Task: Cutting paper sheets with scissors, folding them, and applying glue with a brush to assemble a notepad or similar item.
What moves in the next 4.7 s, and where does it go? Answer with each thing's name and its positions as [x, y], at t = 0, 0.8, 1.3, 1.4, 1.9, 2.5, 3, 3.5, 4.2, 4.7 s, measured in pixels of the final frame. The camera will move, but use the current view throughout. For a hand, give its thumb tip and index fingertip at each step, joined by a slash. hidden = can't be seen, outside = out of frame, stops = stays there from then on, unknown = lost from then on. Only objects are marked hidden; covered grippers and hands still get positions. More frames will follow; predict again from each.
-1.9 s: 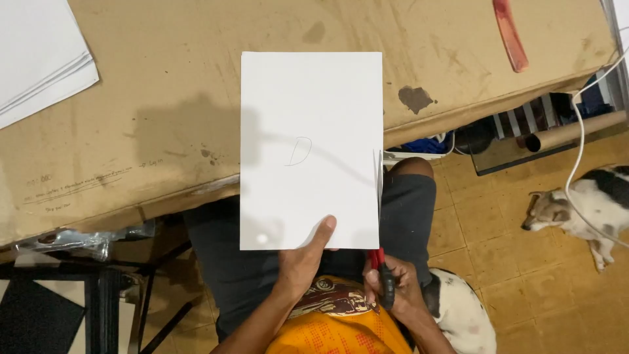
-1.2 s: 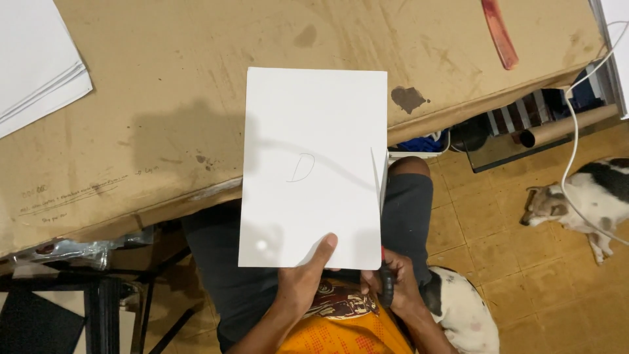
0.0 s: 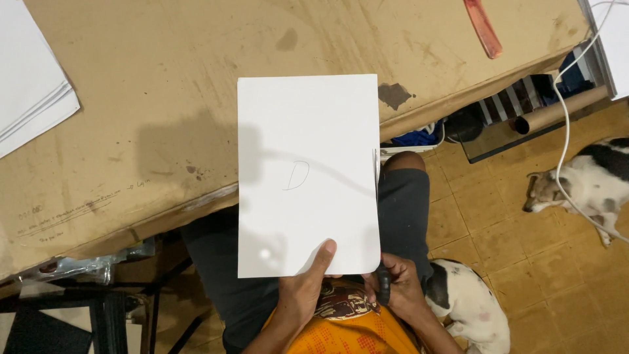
white paper stack marked D: [309, 175] [315, 198] [313, 200] [313, 201] [313, 207] [315, 219] [315, 226] [312, 226] [248, 152] [255, 154]
red and black scissors: [381, 250] [385, 242] [385, 240] [385, 240] [385, 238] [387, 234] [389, 234] [386, 238] [401, 228] [378, 260]
left hand: [332, 245]/[329, 242] [336, 267]/[323, 255] [334, 264]/[325, 268] [333, 266]/[322, 264] [333, 272]/[297, 252] [334, 284]/[293, 272] [330, 290]/[285, 275] [325, 297]/[276, 276] [246, 241]/[249, 228] [345, 194]/[344, 189]
right hand: [360, 275]/[356, 263] [362, 265]/[357, 248] [362, 270]/[357, 248] [361, 269]/[358, 247] [361, 260]/[357, 239] [365, 257]/[360, 237] [362, 254]/[360, 235] [363, 253]/[359, 236] [388, 249]/[385, 259] [379, 289]/[371, 295]

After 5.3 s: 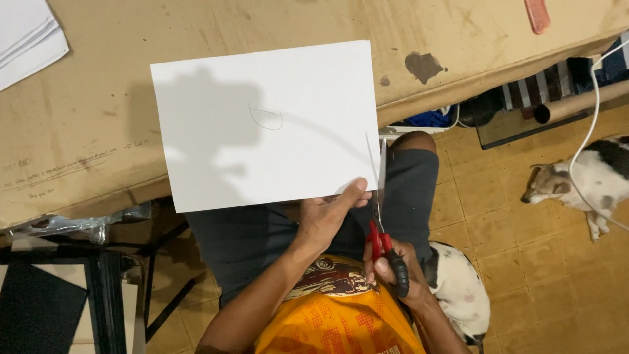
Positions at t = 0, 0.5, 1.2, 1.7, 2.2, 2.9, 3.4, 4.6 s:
white paper stack marked D: [268, 127] [271, 129] [270, 129] [285, 150] [284, 151] [290, 174] [290, 175] [285, 177]
red and black scissors: [380, 233] [378, 234] [377, 230] [384, 227] [382, 227] [390, 227] [388, 227] [395, 206]
left hand: [363, 184]/[362, 181] [363, 183]/[360, 181] [333, 175]/[328, 168] [341, 197]/[341, 201] [341, 199]/[336, 195] [344, 224]/[340, 226] [344, 224]/[341, 227] [321, 239]/[289, 219]
right hand: [374, 260]/[363, 261] [369, 259]/[369, 273] [367, 261]/[368, 267] [370, 252]/[368, 261] [369, 255]/[371, 257] [365, 250]/[359, 236] [364, 253]/[360, 239] [377, 224]/[378, 237]

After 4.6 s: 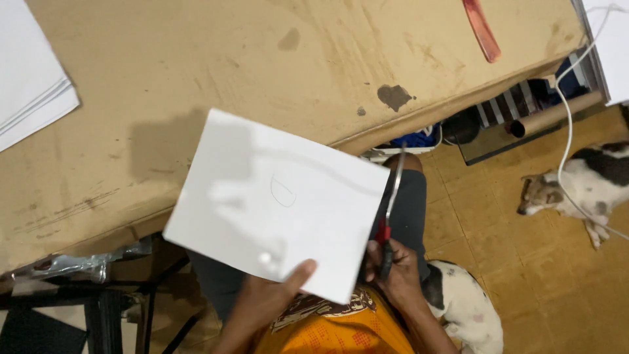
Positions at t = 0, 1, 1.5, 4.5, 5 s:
white paper stack marked D: [278, 205] [232, 151] [234, 152] hidden hidden
red and black scissors: [385, 226] [396, 235] [398, 231] hidden hidden
left hand: [314, 262]/[284, 245] [260, 214]/[249, 184] [268, 201]/[276, 184] unknown
right hand: [370, 245]/[372, 258] [379, 252]/[386, 265] [381, 248]/[384, 252] unknown

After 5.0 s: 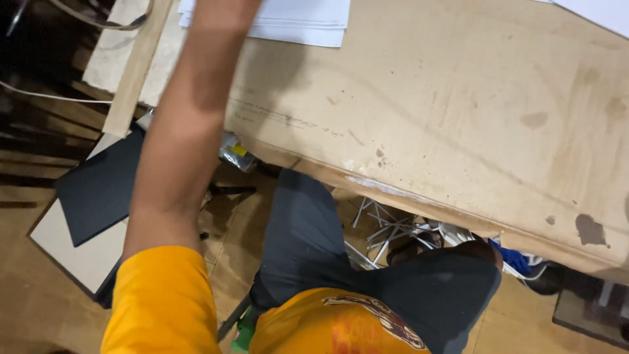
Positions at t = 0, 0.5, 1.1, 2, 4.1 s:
printed table of contents pages: hidden [407, 132] [468, 133] [452, 124] [452, 124]
blank white folded sheet: hidden hidden hidden outside [555, 268]

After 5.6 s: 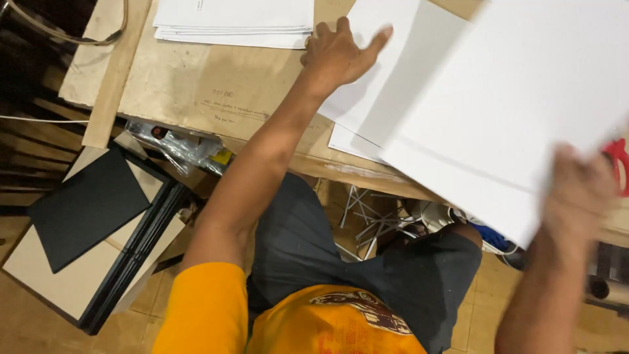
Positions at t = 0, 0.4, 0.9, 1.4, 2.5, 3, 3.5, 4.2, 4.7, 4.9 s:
blank white folded sheet: [521, 113] [419, 125] [421, 130] [486, 151] hidden hidden hidden hidden hidden hidden
blank white folded sheet: [388, 69] [424, 46] [413, 53] [430, 80] [428, 98] [432, 94] [429, 98] [433, 104] stops
left hand: [392, 31]/[343, 20] [379, 81]/[335, 26] [369, 72]/[345, 36] [405, 97]/[385, 110] [321, 136]/[326, 123] [329, 140]/[331, 124] [337, 143]/[329, 111] [337, 146]/[332, 124] [336, 144]/[332, 126] [338, 149]/[334, 125]
right hand: [565, 163]/[573, 161] [449, 129]/[458, 124] [361, 173]/[356, 152] [459, 136]/[450, 124] [527, 191]/[526, 183] [518, 191]/[523, 172] [501, 178]/[521, 157] [504, 187]/[520, 172] [512, 191]/[521, 179] [522, 191]/[536, 172]

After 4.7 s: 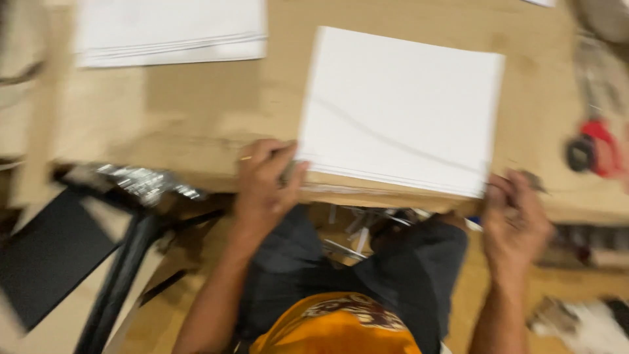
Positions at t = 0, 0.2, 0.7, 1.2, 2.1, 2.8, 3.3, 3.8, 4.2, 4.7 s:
left hand: [305, 165]/[298, 146] [308, 169]/[300, 145] [309, 168]/[298, 147] [293, 170]/[296, 161] [291, 180]/[296, 176] [305, 175]/[303, 167] [304, 175]/[303, 167] [299, 177]/[300, 170] [300, 170]/[300, 157] [305, 170]/[305, 160]
right hand: [498, 188]/[506, 175] [508, 189]/[520, 168] [498, 187]/[505, 166] [495, 204]/[504, 193] [496, 196]/[506, 187] [495, 198]/[511, 186] [496, 199]/[504, 191] [493, 194]/[505, 189] [497, 192]/[513, 176] [491, 192]/[506, 173]

